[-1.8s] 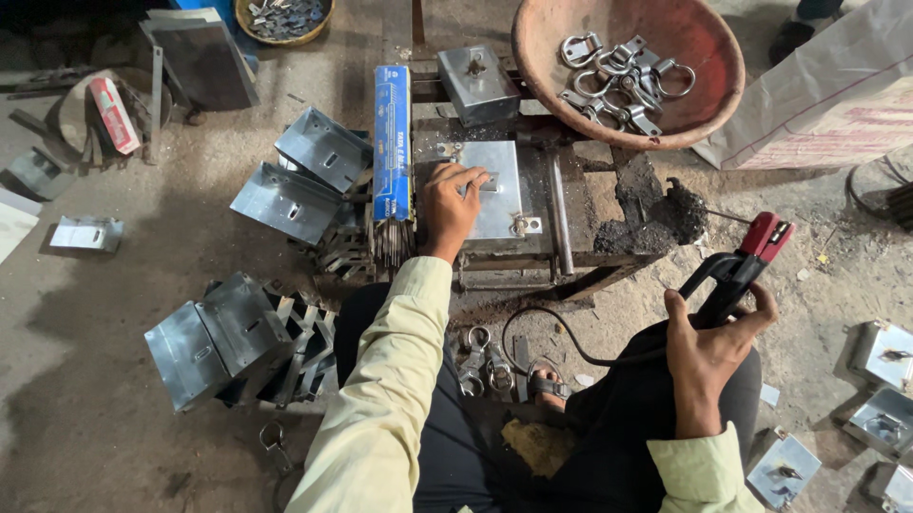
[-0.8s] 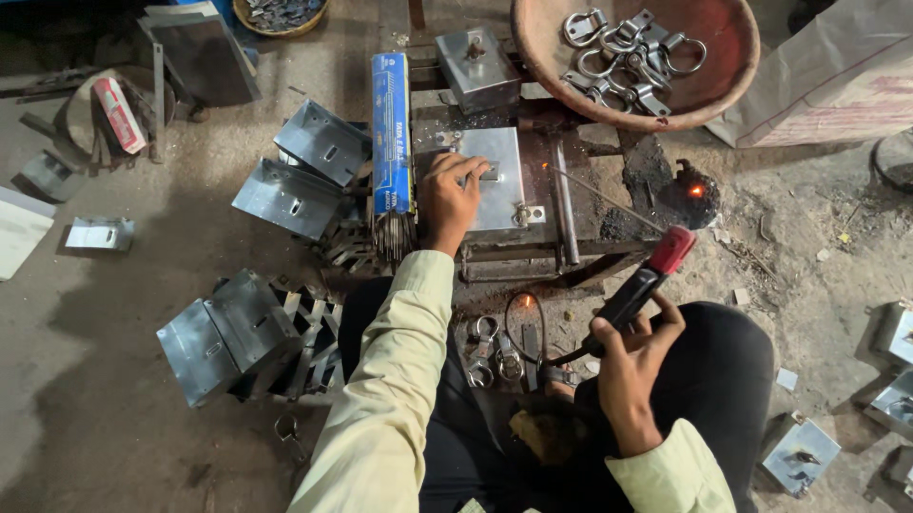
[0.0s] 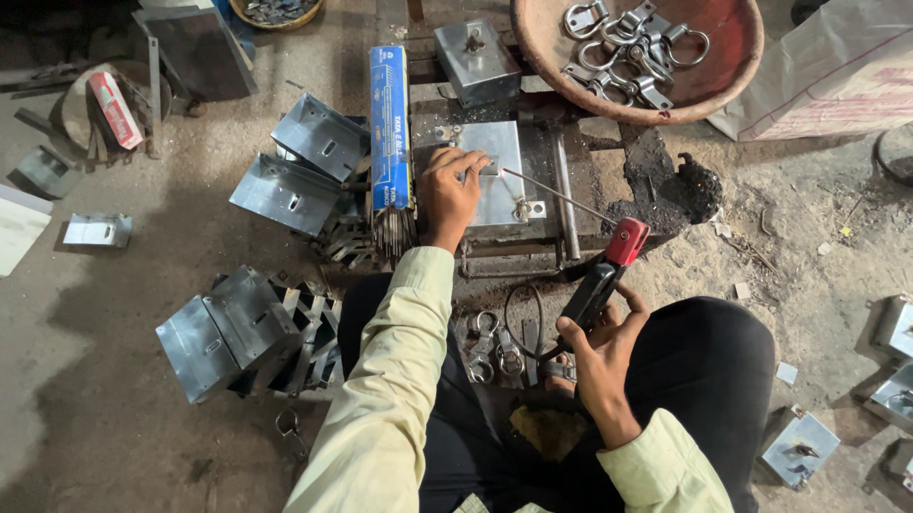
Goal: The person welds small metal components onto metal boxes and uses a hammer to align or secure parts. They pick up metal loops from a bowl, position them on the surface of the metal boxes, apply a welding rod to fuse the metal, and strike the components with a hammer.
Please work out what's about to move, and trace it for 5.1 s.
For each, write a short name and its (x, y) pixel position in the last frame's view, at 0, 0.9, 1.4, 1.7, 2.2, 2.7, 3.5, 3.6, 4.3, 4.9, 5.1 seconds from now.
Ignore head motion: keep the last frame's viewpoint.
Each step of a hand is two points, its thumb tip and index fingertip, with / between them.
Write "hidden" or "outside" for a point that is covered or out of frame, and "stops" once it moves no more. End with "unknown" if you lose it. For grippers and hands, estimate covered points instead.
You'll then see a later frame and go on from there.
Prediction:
red and black welding electrode holder: (603, 275) (599, 271) (599, 273) (596, 269) (594, 269) (602, 269) (593, 266) (627, 266) (774, 368) hidden hidden
galvanized metal box with latch: (488, 172) (488, 172) (488, 172) (488, 172) (488, 172) (488, 172) (488, 172) (488, 172) (488, 172) (473, 157) (445, 167)
left hand: (484, 160)/(482, 154) (475, 160)/(480, 150) (481, 158)/(479, 151) (481, 158)/(479, 150) (476, 161)/(482, 155) (483, 156)/(478, 146) (476, 160)/(482, 151) (476, 158)/(480, 150) (487, 187)/(445, 167) (475, 205)/(444, 215) (385, 224)/(447, 214)
right hand: (562, 321)/(615, 285) (561, 319)/(582, 298) (560, 320)/(612, 284) (562, 318)/(611, 281) (560, 320)/(609, 281) (561, 313)/(615, 280) (562, 318)/(612, 280) (578, 310)/(638, 275) (778, 370)/(749, 382) (663, 378)/(661, 369) (583, 380)/(577, 367)

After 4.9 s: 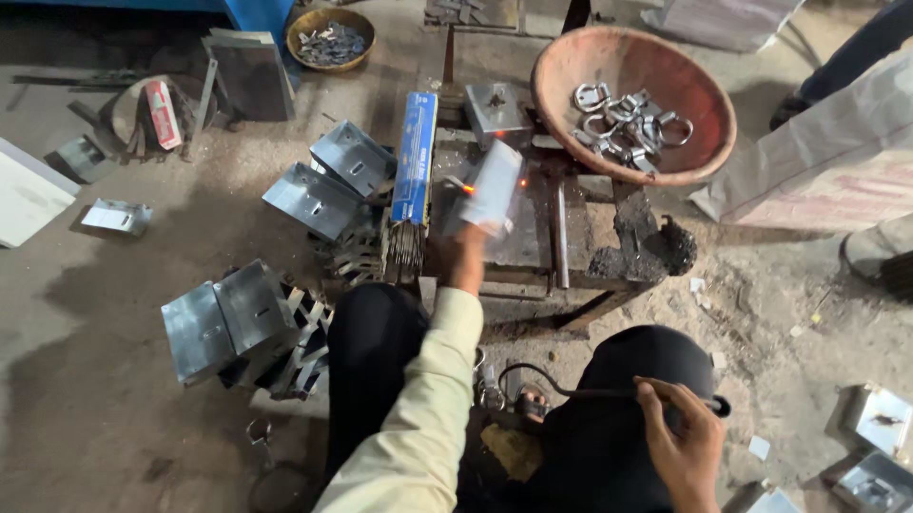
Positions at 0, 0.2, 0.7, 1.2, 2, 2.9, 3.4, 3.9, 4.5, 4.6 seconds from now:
red and black welding electrode holder: hidden hidden hidden hidden hidden (762, 375) (615, 258) (605, 268) (592, 271) (591, 270)
galvanized metal box with latch: (489, 190) (467, 190) (521, 226) (525, 228) (521, 228) (509, 207) stops
left hand: (488, 229)/(457, 240) (411, 233)/(464, 234) (458, 262)/(533, 260) (457, 272)/(511, 252) (465, 266)/(530, 257) (462, 253)/(459, 240) (533, 443)/(535, 420) (513, 423)/(508, 404) (507, 420)/(506, 397) (503, 423)/(508, 398)
right hand: (646, 387)/(645, 380) (575, 377)/(570, 364) (547, 204)/(575, 137) (504, 303)/(501, 276) (588, 272)/(619, 244) (793, 386)/(776, 364) (579, 283)/(637, 251) (560, 292)/(628, 265) (557, 301)/(608, 266) (555, 300)/(608, 265)

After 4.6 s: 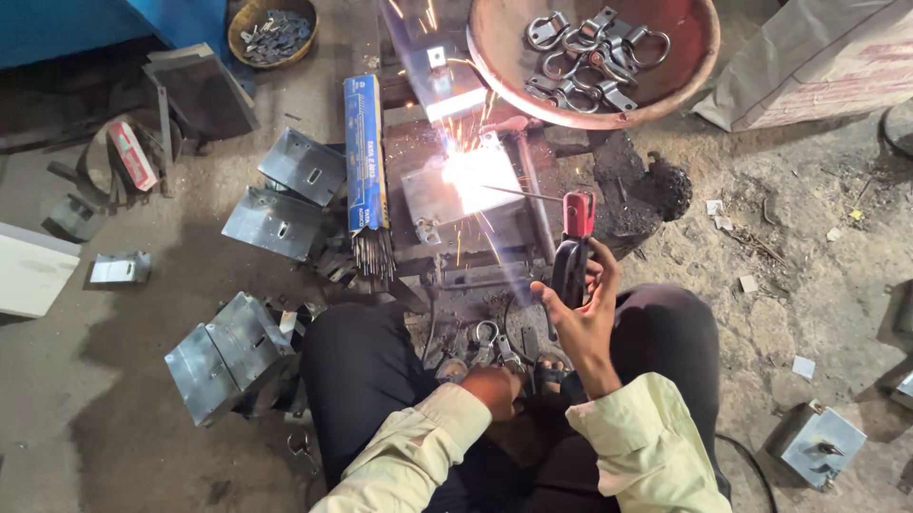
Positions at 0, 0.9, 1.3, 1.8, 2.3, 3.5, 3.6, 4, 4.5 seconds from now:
red and black welding electrode holder: (573, 249) (584, 237) (579, 236) (572, 257) (470, 307) (419, 303) (420, 303) (418, 302) (424, 318)
left hand: (518, 410)/(520, 382) (514, 409)/(508, 387) (515, 407)/(512, 382) (530, 371)/(532, 339) (539, 363)/(541, 333) (527, 341)/(531, 321) (525, 339)/(530, 320) (497, 371)/(504, 356) (526, 351)/(527, 328)
right hand: (539, 288)/(591, 240) (556, 273)/(597, 228) (549, 272)/(593, 225) (542, 318)/(596, 256) (481, 356)/(467, 316) (434, 358)/(412, 307) (436, 357)/(413, 309) (438, 356)/(409, 305) (448, 356)/(418, 321)

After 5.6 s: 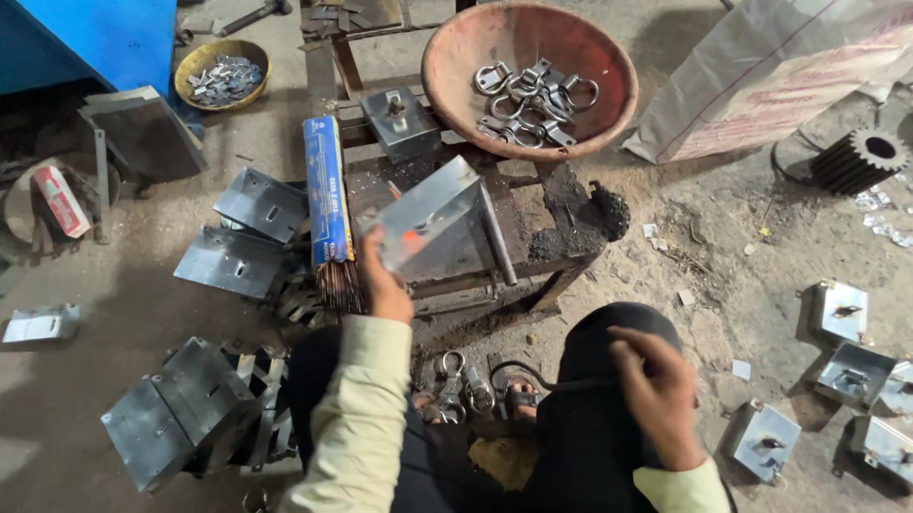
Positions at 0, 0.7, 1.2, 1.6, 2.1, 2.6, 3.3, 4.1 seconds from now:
galvanized metal box with latch: (425, 221) hidden hidden hidden hidden (842, 237) stops
galvanized metal box with slot: (204, 385) (204, 385) (194, 389) (251, 281) (436, 237) (434, 258) (465, 283) (437, 283)
left hand: (383, 231)/(391, 223) (290, 321)/(275, 304) (173, 398)/(179, 392) (175, 328)/(176, 307) (386, 253)/(393, 238) (434, 283)/(448, 275) (496, 353)/(507, 335) (487, 321)/(476, 300)
right hand: (620, 346)/(615, 331) (586, 360)/(592, 346) (581, 347)/(591, 345) (574, 358)/(581, 349) (565, 352)/(569, 346) (559, 350)/(561, 343) (549, 128)/(552, 116) (537, 127)/(544, 130)

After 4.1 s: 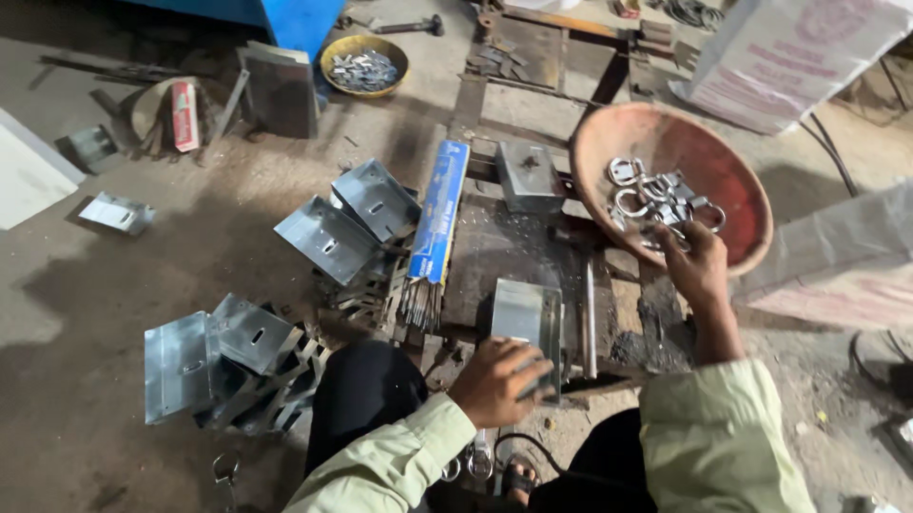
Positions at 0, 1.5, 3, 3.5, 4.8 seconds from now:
galvanized metal box with slot: (525, 335) (541, 341) (538, 337) (535, 335) (530, 270)
ball-peen hammer with metal handle: (588, 301) (588, 301) outside (689, 428) (648, 378)
steel ring loop with tab: (668, 235) (528, 341) (546, 346) (535, 339) (552, 286)
left hand: (551, 392)/(546, 366) (531, 383)/(537, 369) (539, 394)/(544, 382) (534, 392)/(542, 366) (545, 212)/(526, 226)
right hand: (663, 232)/(666, 236) (545, 347)/(543, 336) (601, 435)/(599, 436) (648, 458)/(617, 443) (626, 419)/(643, 399)

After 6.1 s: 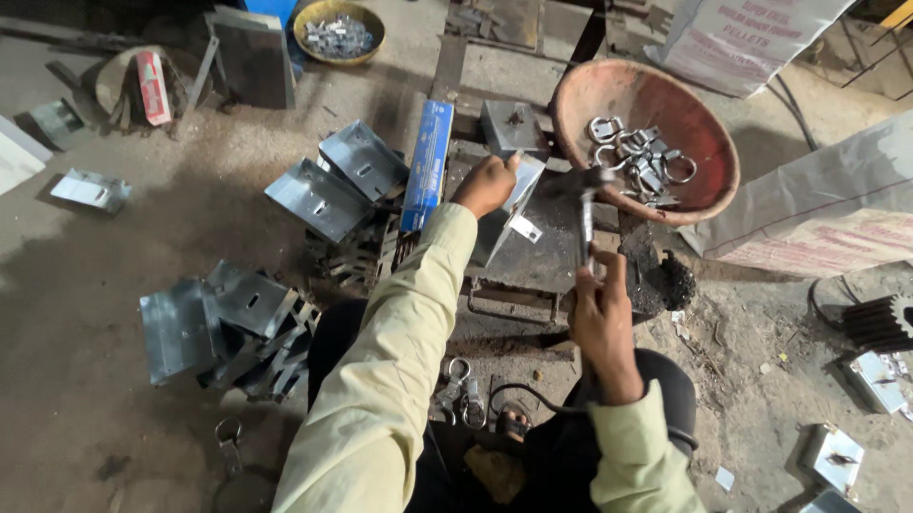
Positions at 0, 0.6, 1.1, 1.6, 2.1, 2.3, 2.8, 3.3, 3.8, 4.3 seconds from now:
red and black welding electrode holder: hidden hidden hidden hidden (760, 427) (853, 403) (653, 352) (590, 325) (578, 323) (577, 323)
galvanized metal box with slot: (508, 209) (507, 212) (498, 196) (498, 218) (504, 232) stops
ball-peen hammer with metal handle: (586, 228) (566, 253) (589, 259) stops
left hand: (517, 151)/(504, 176) (516, 157)/(504, 178) (457, 185)/(477, 197) (490, 219)/(495, 204) (504, 211)/(502, 211) (511, 217)/(512, 213) stops
right hand: (582, 275)/(585, 259) (566, 295)/(572, 270) (619, 302)/(616, 287) (673, 500)/outside (762, 439)/(760, 427) (855, 431)/(834, 411) (622, 361)/(646, 348) (548, 345)/(605, 320) (538, 347)/(599, 320) (538, 346)/(596, 319)

